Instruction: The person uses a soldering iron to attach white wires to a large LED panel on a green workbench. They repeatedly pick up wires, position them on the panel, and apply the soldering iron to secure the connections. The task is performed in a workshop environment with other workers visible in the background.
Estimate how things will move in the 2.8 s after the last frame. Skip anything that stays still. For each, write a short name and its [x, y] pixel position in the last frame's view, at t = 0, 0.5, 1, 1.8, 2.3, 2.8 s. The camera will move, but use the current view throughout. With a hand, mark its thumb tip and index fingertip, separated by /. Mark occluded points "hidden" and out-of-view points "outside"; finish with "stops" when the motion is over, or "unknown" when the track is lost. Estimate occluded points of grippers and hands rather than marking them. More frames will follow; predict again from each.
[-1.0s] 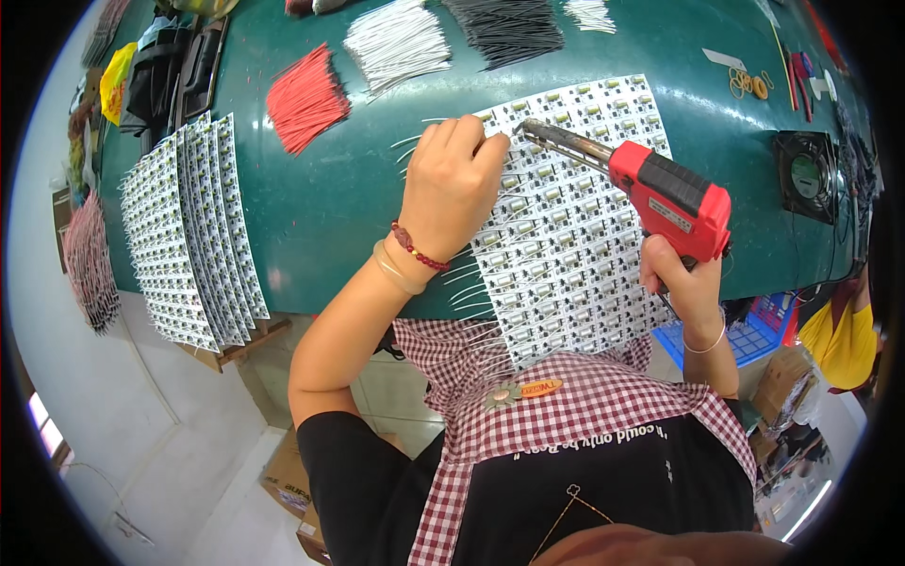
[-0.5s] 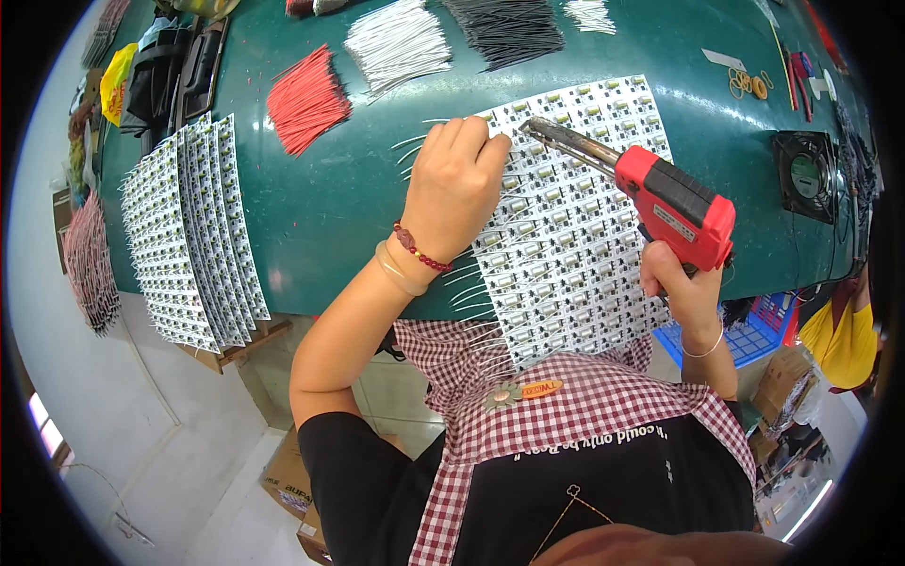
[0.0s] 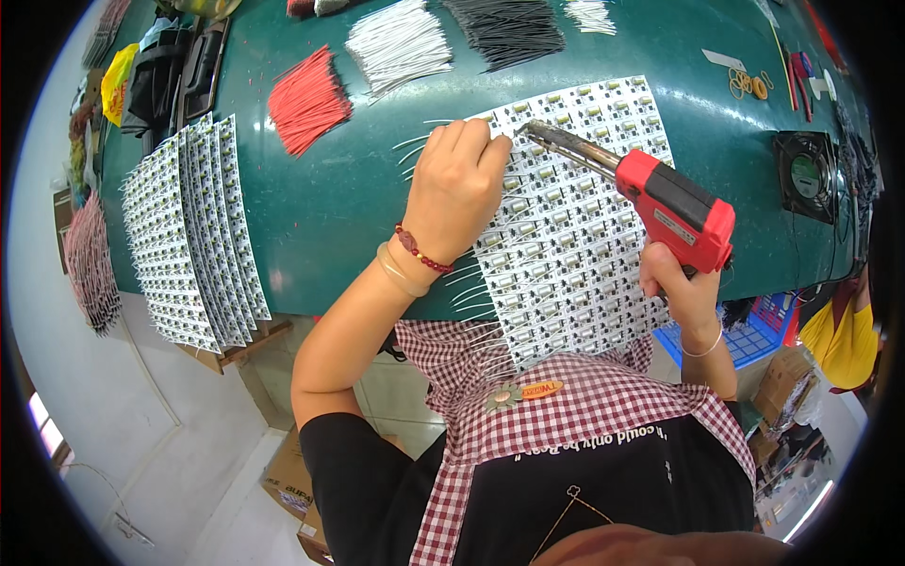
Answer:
red soldering gun: [673, 208] [686, 206] [741, 187] [777, 237] [786, 239] [776, 198]
left hand: [494, 156]/[505, 146] [495, 155]/[504, 147] [473, 164]/[489, 157] [570, 20]/[566, 16] [569, 16]/[585, 9] [593, 48]/[602, 59]
right hand: [639, 249]/[644, 227] [652, 246]/[653, 226] [739, 215]/[707, 193] [768, 262]/[749, 234] [775, 263]/[758, 233] [763, 222]/[740, 192]

